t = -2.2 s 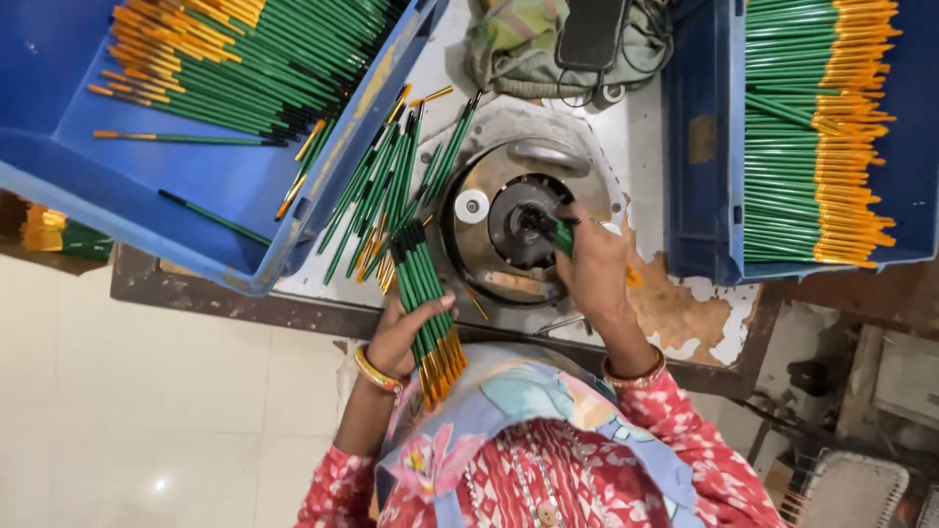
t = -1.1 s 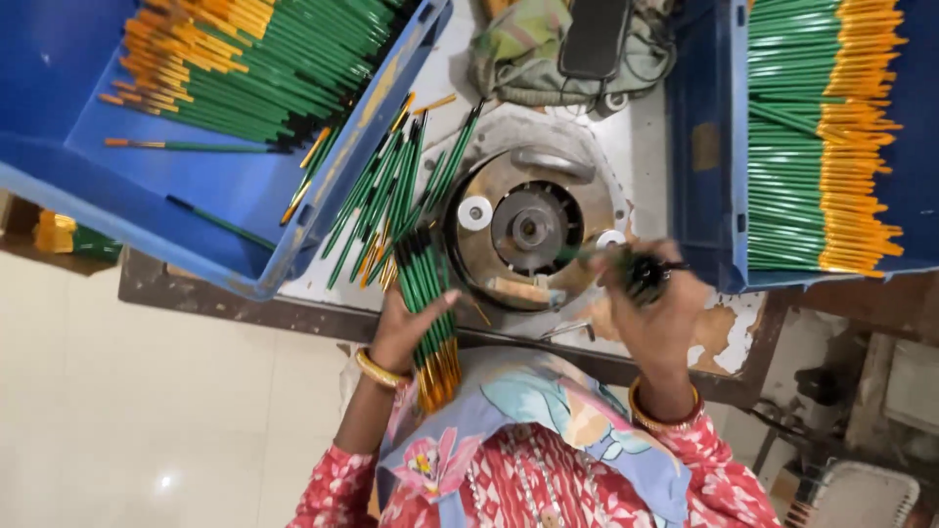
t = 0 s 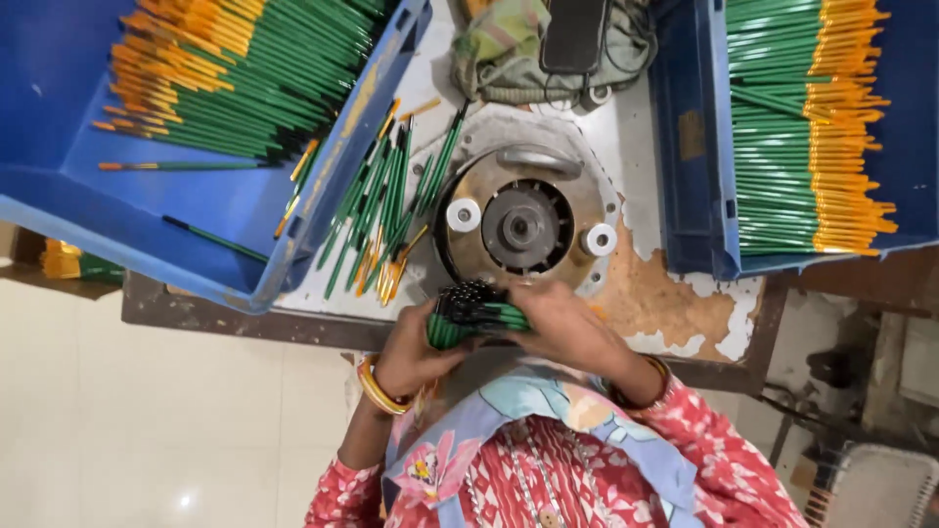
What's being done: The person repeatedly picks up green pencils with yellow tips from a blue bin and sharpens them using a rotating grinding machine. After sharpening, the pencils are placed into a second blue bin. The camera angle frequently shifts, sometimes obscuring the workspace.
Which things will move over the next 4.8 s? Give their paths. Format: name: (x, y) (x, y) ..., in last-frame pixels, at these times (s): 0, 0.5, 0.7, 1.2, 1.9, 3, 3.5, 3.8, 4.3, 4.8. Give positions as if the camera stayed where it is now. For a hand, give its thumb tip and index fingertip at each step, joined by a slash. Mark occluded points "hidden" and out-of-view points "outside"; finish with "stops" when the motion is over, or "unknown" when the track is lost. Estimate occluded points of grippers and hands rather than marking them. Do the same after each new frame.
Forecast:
large bundle of green brushes with yellow tips: (452, 326) (427, 317) (422, 316) (427, 338) (180, 150) hidden hidden hidden (245, 105) (101, 111)
small bunch of green brushes with yellow tips: (506, 315) (556, 243) (548, 242) (600, 254) (789, 215) hidden hidden hidden hidden hidden
left hand: (473, 343)/(468, 319) (442, 307)/(433, 286) (440, 301)/(432, 281) (448, 315)/(440, 278) (210, 124)/(241, 65) unknown
right hand: (510, 330)/(497, 289) (546, 258)/(555, 215) (541, 256)/(550, 221) (590, 257)/(600, 228) (748, 202)/(773, 196) (726, 165)/(747, 160) (693, 116)/(735, 96) (707, 125)/(741, 105) (822, 202)/(829, 210) (746, 162)/(760, 161)

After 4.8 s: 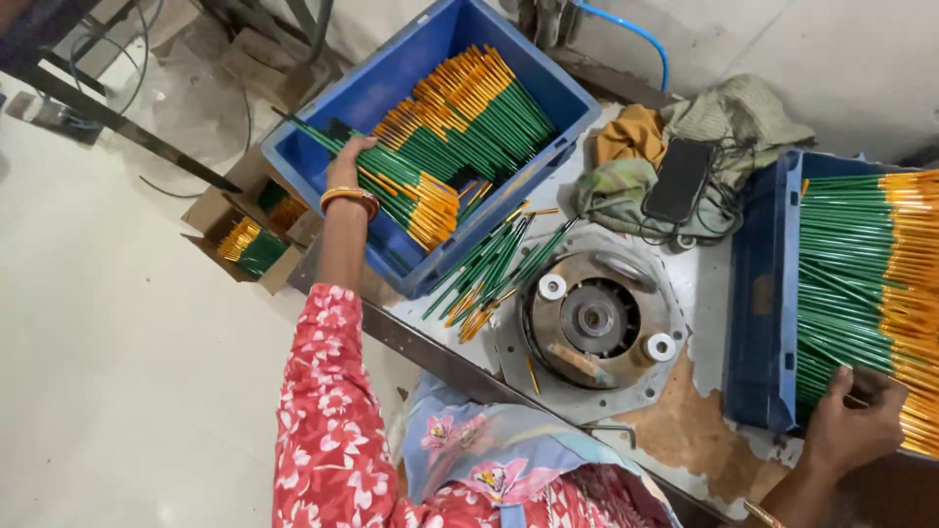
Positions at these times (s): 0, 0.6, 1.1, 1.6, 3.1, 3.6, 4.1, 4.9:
large bundle of green brushes with yellow tips: (393, 182) (534, 423) (529, 417) (500, 407) (550, 416) (513, 408) (507, 410) (504, 406)
small bunch of green brushes with yellow tips: hidden hidden hidden (709, 389) (595, 416) (652, 372) (640, 373) (673, 395)
left hand: (373, 137)/(368, 142) (558, 403)/(565, 374) (553, 403)/(555, 354) (518, 367)/(521, 359) (571, 441)/(582, 389) (525, 390)/(521, 361) (527, 390)/(523, 367) (519, 368)/(520, 358)
right hand: (839, 387)/(853, 392) (533, 318)/(537, 307) (565, 372)/(578, 342) (737, 393)/(734, 393) (592, 427)/(607, 417) (647, 379)/(657, 373) (631, 374)/(640, 364) (674, 395)/(680, 380)

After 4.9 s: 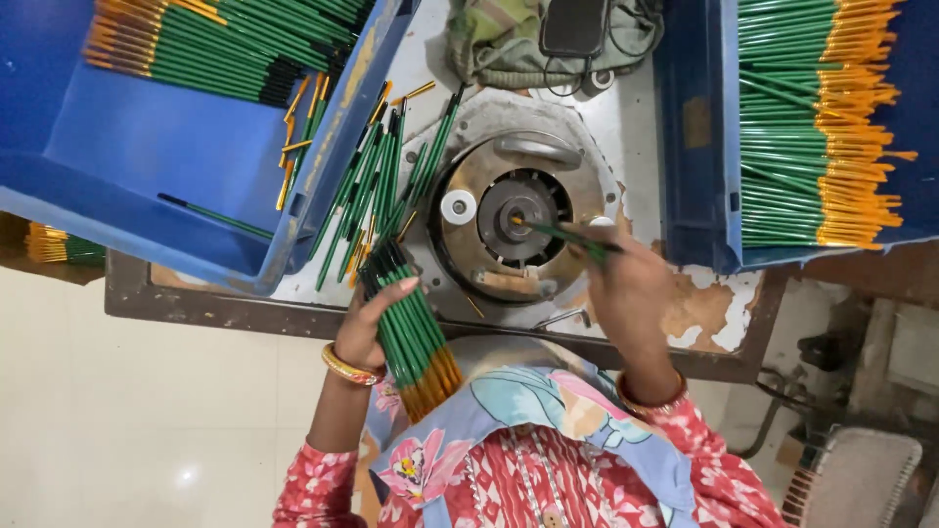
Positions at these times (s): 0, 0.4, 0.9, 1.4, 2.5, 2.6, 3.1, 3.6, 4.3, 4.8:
small bunch of green brushes with yellow tips: (580, 241) (543, 221) (536, 284) (553, 230) (623, 248) (657, 244) (544, 229) (546, 285) (537, 223) (557, 232)
left hand: (407, 281)/(407, 266) (410, 288)/(402, 273) (453, 327)/(430, 269) (410, 284)/(405, 270) (434, 299)/(423, 275) (421, 293)/(409, 272) (423, 294)/(410, 270) (453, 311)/(437, 279) (416, 285)/(408, 271) (439, 306)/(423, 270)
right hand: (581, 239)/(584, 222) (538, 230)/(542, 211) (518, 272)/(527, 262) (567, 242)/(574, 215) (577, 255)/(586, 244) (611, 242)/(620, 239) (542, 240)/(543, 214) (543, 278)/(535, 249) (543, 242)/(542, 214) (539, 240)/(545, 223)

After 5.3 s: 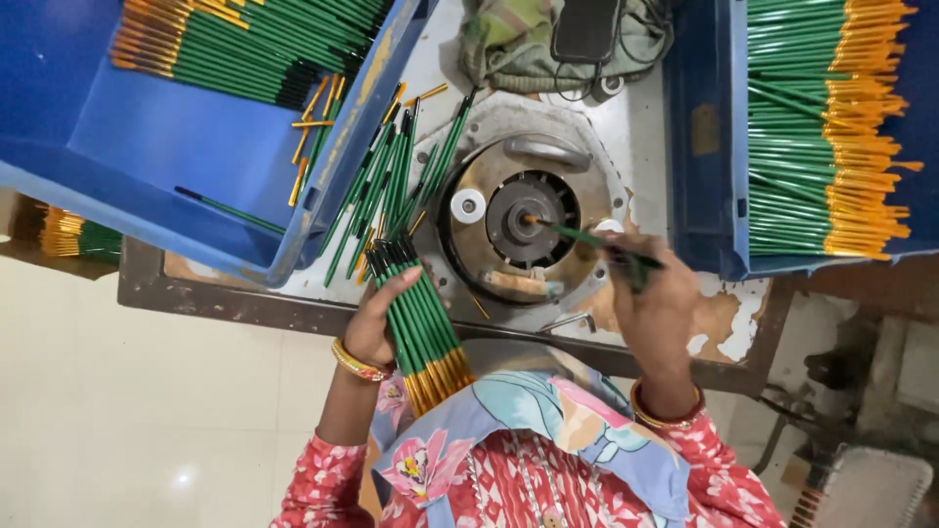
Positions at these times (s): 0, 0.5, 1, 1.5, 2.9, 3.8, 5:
large bundle of green brushes with yellow tips: (418, 323) (422, 315) (451, 310) (425, 321) (422, 315) (424, 307) (431, 308)
small bunch of green brushes with yellow tips: (628, 261) (552, 223) (505, 303) (553, 232) (546, 223) (625, 258) (589, 263)
left hand: (417, 274)/(421, 272) (427, 286)/(421, 270) (476, 328)/(465, 280) (438, 292)/(422, 265) (436, 295)/(423, 262) (445, 293)/(424, 262) (455, 296)/(439, 267)
right hand: (599, 245)/(612, 226) (546, 235)/(552, 209) (506, 296)/(516, 271) (552, 244)/(553, 212) (542, 236)/(547, 207) (565, 253)/(580, 238) (540, 280)/(546, 252)

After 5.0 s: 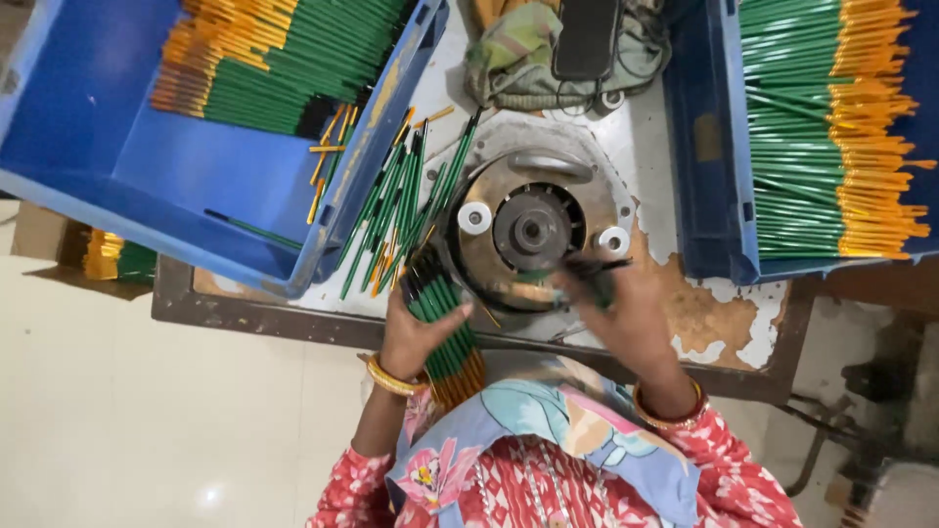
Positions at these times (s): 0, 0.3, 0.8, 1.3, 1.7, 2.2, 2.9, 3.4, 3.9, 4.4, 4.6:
large bundle of green brushes with yellow tips: (442, 326) (432, 331) (435, 332) (432, 318) (430, 327) (447, 334) (415, 309) (427, 329) (431, 333) (420, 335) (420, 332)
small bunch of green brushes with yellow tips: (593, 279) (555, 244) (550, 236) (637, 256) (556, 241) (578, 274) (661, 276) (555, 246) (521, 303) (557, 252) (551, 246)
left hand: (465, 314)/(449, 286) (440, 305)/(438, 296) (457, 318)/(447, 296) (455, 303)/(440, 285) (441, 297)/(438, 288) (473, 326)/(455, 289) (444, 292)/(429, 275) (436, 301)/(430, 282) (454, 329)/(451, 304) (421, 300)/(423, 291) (424, 299)/(422, 296)
right hand: (546, 296)/(551, 270) (555, 261)/(556, 224) (553, 253)/(558, 217) (573, 264)/(587, 245) (554, 258)/(556, 222) (548, 263)/(561, 242) (590, 265)/(613, 253) (552, 253)/(555, 226) (513, 313)/(507, 273) (547, 261)/(550, 217) (540, 262)/(551, 217)

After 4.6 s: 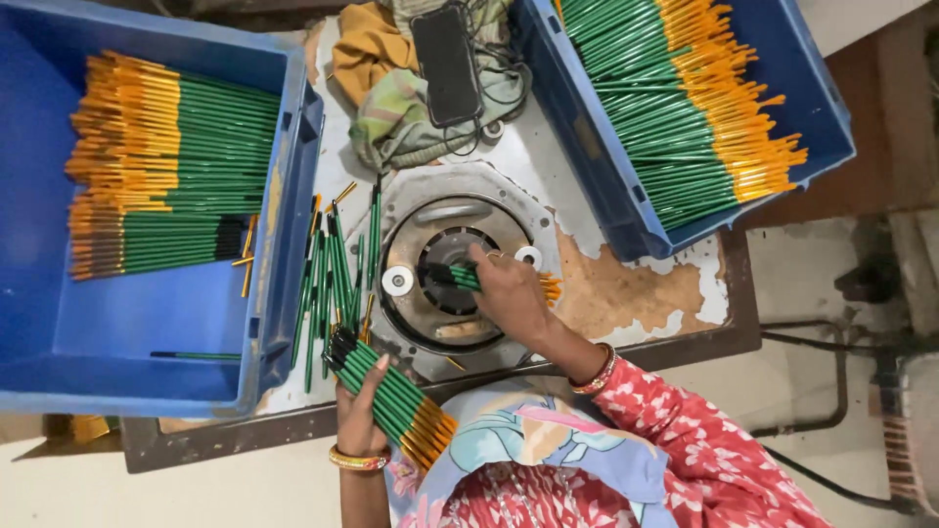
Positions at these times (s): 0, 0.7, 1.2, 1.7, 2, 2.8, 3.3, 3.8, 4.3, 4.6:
large bundle of green brushes with yellow tips: (389, 397) (409, 387) (393, 394) (397, 391) (386, 397) (397, 391) (372, 394) (387, 396) (401, 405) (410, 389)
small bunch of green brushes with yellow tips: (483, 279) (507, 286) (519, 279) (489, 276) (494, 280) (670, 105) hidden hidden hidden hidden
few green brushes with yellow tips: hidden hidden hidden hidden hidden hidden (529, 248) (473, 265) (473, 267) (459, 334)
left hand: (383, 365)/(382, 363) (434, 379)/(417, 357) (384, 358)/(390, 346) (395, 361)/(390, 348) (392, 370)/(380, 357) (408, 373)/(398, 360) (389, 366)/(377, 353) (390, 370)/(384, 363) (413, 389)/(404, 368) (432, 394)/(413, 364)
right hand: (479, 296)/(472, 253) (491, 293)/(490, 271) (511, 288)/(505, 259) (487, 287)/(480, 261) (488, 287)/(483, 263) (635, 114)/(627, 91) (527, 256)/(526, 254) (475, 274)/(474, 266) (470, 281)/(456, 277) (454, 351)/(453, 331)

